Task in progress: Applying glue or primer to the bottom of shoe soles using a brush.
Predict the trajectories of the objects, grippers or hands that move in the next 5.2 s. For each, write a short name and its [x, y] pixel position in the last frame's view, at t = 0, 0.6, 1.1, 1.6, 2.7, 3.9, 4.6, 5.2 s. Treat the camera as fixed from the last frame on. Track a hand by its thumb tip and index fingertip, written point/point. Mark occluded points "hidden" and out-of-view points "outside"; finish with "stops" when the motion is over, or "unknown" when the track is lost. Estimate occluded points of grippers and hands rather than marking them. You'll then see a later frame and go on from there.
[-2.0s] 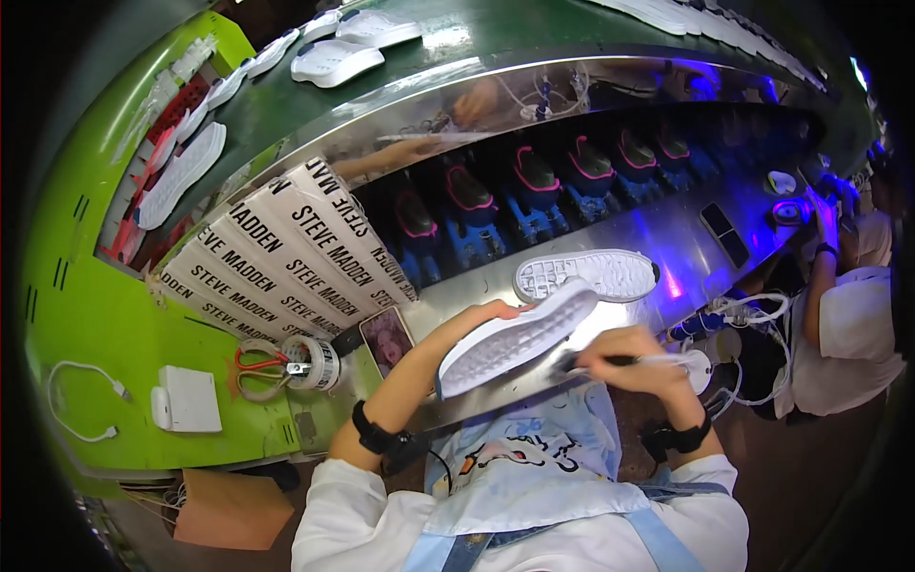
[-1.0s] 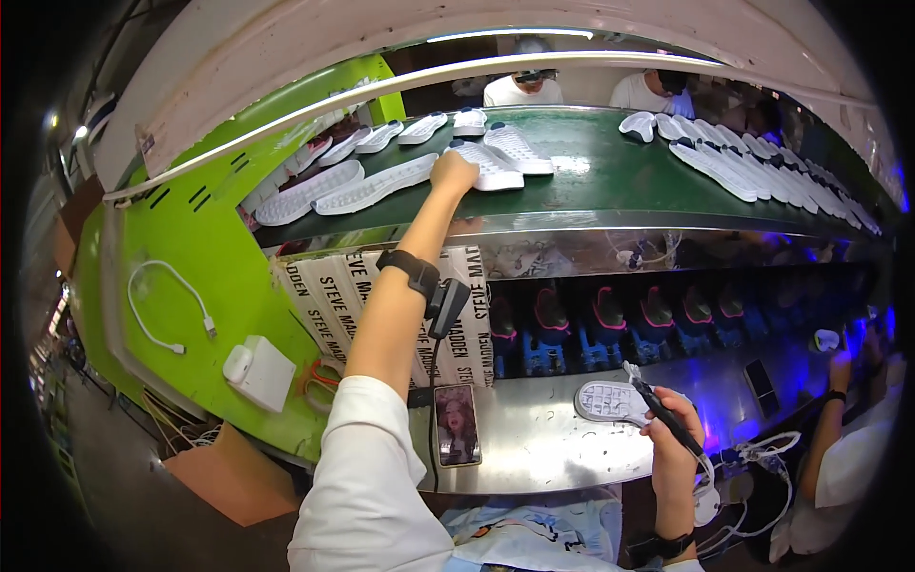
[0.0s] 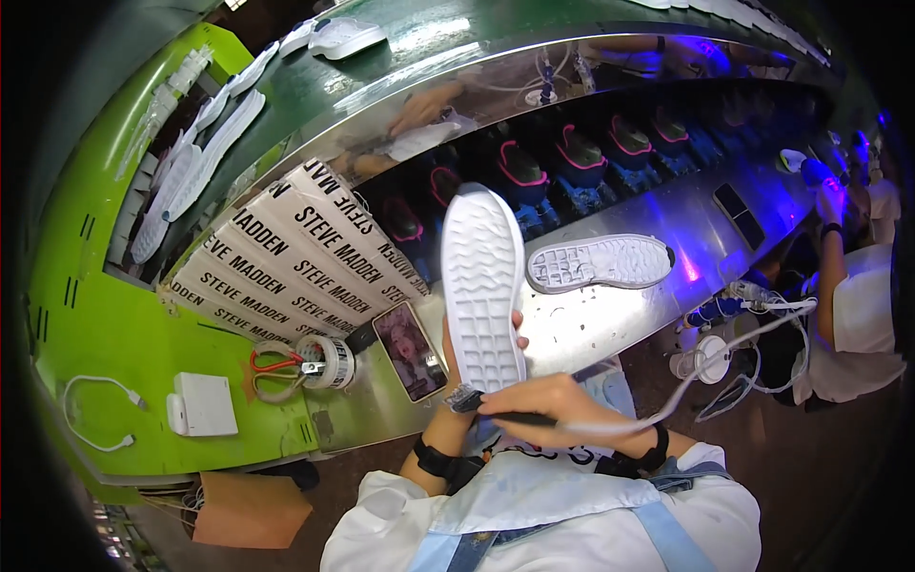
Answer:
black glue brush with tube: [508, 413] [567, 399] [517, 389] [531, 402] [658, 298] [646, 273] [528, 392] [537, 390]
white shoe sole: [483, 293] [505, 352] [504, 295] [509, 276] [186, 185] stops
white shoe sole: [347, 39] [347, 39] [347, 39] [347, 39] [347, 39] [318, 64] [521, 323] [555, 320]
left hand: [452, 309]/[505, 300] [541, 306]/[542, 335] [467, 303]/[522, 276] [471, 270]/[538, 265] [279, 137]/[313, 109] [296, 66]/[288, 69] [475, 328]/[518, 318] [525, 288]/[553, 295]
right hand: [509, 412]/[494, 397] [563, 394]/[545, 391] [512, 383]/[503, 367] [526, 398]/[516, 393] [671, 295]/[645, 296] [652, 286]/[650, 258] [528, 384]/[521, 363] [538, 404]/[518, 394]

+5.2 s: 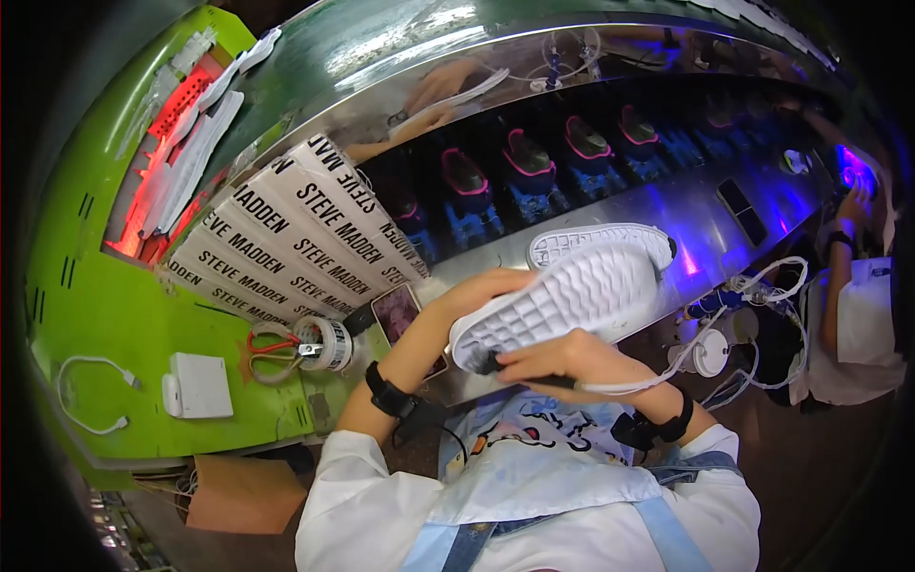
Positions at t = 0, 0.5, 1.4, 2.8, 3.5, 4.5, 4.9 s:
black glue brush with tube: [536, 375] [571, 327] [551, 353] [666, 291] [620, 288] [669, 271] [655, 281]
white shoe sole: [555, 307] [518, 278] [523, 253] [529, 300] [535, 289] [177, 169] [177, 169]
left hand: [526, 275]/[552, 283] [480, 277]/[542, 272] [475, 254]/[542, 253] [510, 284]/[540, 279] [528, 314]/[524, 272] outside [368, 18]/[360, 19]
right hand: [537, 389]/[517, 379] [567, 354]/[554, 331] [529, 353]/[516, 354] [655, 283]/[641, 284] [614, 273]/[600, 279] [673, 284]/[674, 255] [644, 303]/[632, 275]

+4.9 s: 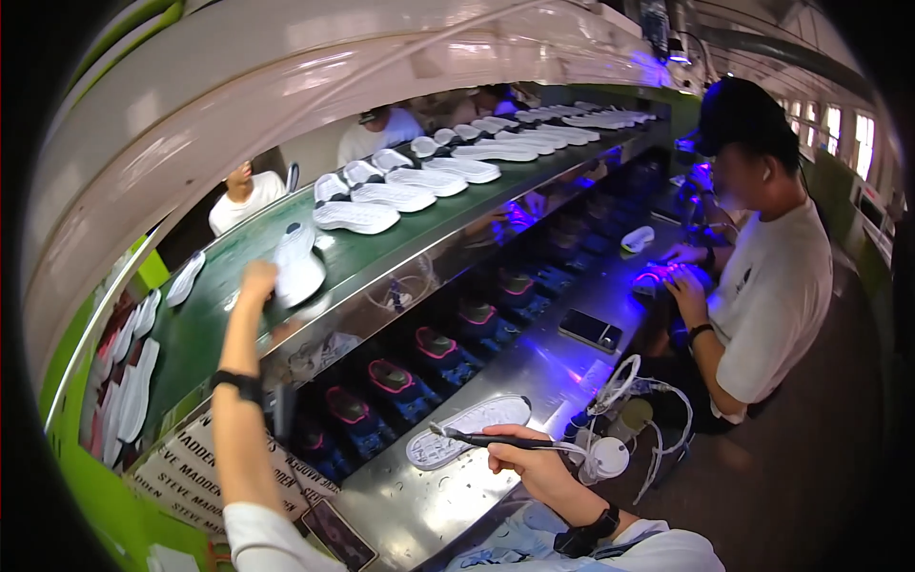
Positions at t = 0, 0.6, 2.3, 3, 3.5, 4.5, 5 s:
black glue brush with tube: [493, 439] [454, 451] [427, 476] [451, 509] [493, 484] [527, 418] [438, 454]
white shoe sole: [297, 265] [421, 487] [400, 458] [449, 455] [438, 475] [146, 374] [146, 374]
white shoe sole: [355, 216] [355, 216] [355, 216] [355, 216] [355, 216] [317, 250] [419, 486]
left hand: [253, 276]/[248, 274] [377, 492]/[421, 477] [370, 462]/[401, 432] [419, 448]/[454, 455] [444, 454]/[458, 464] [293, 260]/[284, 256] [381, 501]/[421, 483]
right hand: [487, 458]/[475, 441] [439, 481]/[429, 466] [426, 484]/[417, 474] [437, 518]/[431, 517] [483, 495]/[477, 495] [525, 431]/[520, 409] [431, 456]/[422, 444]

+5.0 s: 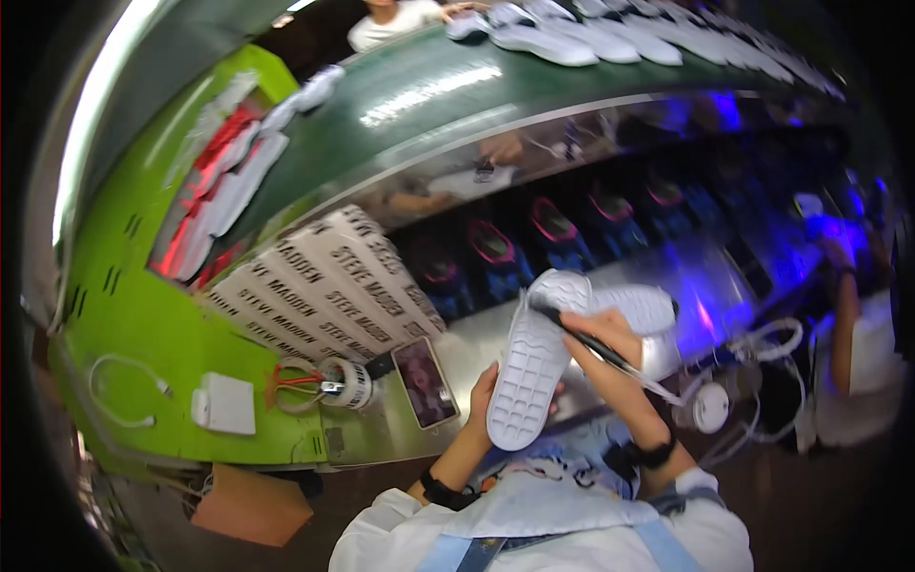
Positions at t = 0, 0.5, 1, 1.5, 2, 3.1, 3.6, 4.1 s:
black glue brush with tube: [586, 337] [530, 406] [575, 424] [538, 407] [554, 407] [660, 357] [643, 333] [682, 337]
white shoe sole: [536, 360] [503, 298] [529, 376] [536, 326] [547, 306] [564, 324] [276, 161] [276, 161]
white shoe sole: [543, 44] [543, 44] [543, 44] [543, 44] [543, 44] [543, 44] [489, 54] [445, 157]
left hand: [491, 365]/[542, 358] [475, 322]/[522, 318] [561, 350]/[566, 365] [502, 329]/[549, 308] [520, 297]/[573, 299] [551, 298]/[575, 313] [554, 75]/[548, 66] [409, 167]/[428, 146]
right hand: [577, 337]/[574, 319] [521, 420]/[506, 397] [571, 421]/[555, 415] [534, 389]/[529, 371] [544, 402]/[536, 408] [643, 365]/[631, 361] [641, 348]/[650, 324] [671, 357]/[673, 332]

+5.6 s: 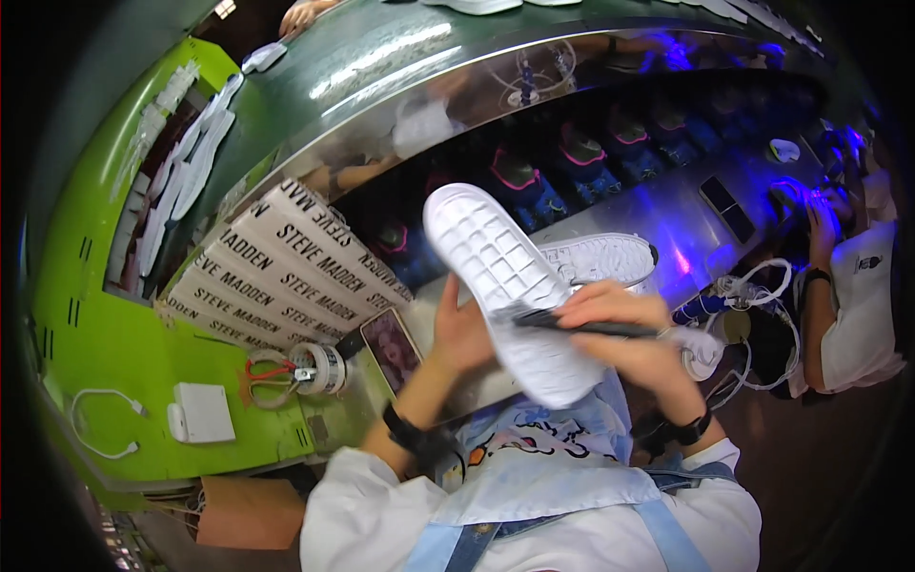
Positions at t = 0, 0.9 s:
black glue brush with tube: [579, 325] [554, 361]
white shoe sole: [512, 293] [513, 267]
left hand: [456, 270]/[510, 258] [471, 268]/[530, 258]
right hand: [576, 351]/[564, 327] [522, 379]/[512, 380]

